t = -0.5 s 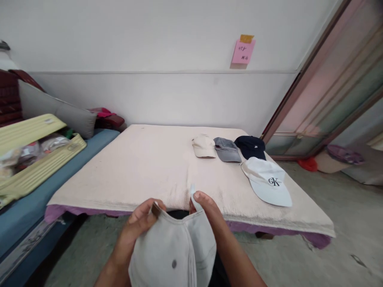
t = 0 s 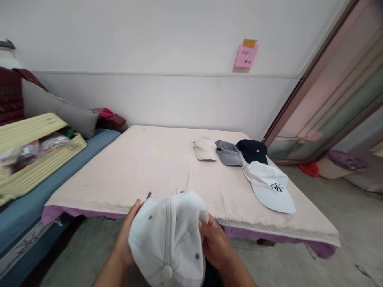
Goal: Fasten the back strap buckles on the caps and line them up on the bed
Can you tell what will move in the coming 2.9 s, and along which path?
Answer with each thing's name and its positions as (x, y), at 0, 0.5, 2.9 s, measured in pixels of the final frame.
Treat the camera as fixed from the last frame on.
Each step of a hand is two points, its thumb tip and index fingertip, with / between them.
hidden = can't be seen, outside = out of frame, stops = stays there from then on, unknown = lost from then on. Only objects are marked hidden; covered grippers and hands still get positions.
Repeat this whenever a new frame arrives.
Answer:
white baseball cap with small dark logo: (168, 239) (173, 224) (141, 163)
right hand: (198, 220)/(190, 211) (196, 188)/(188, 183) (187, 202)/(185, 202)

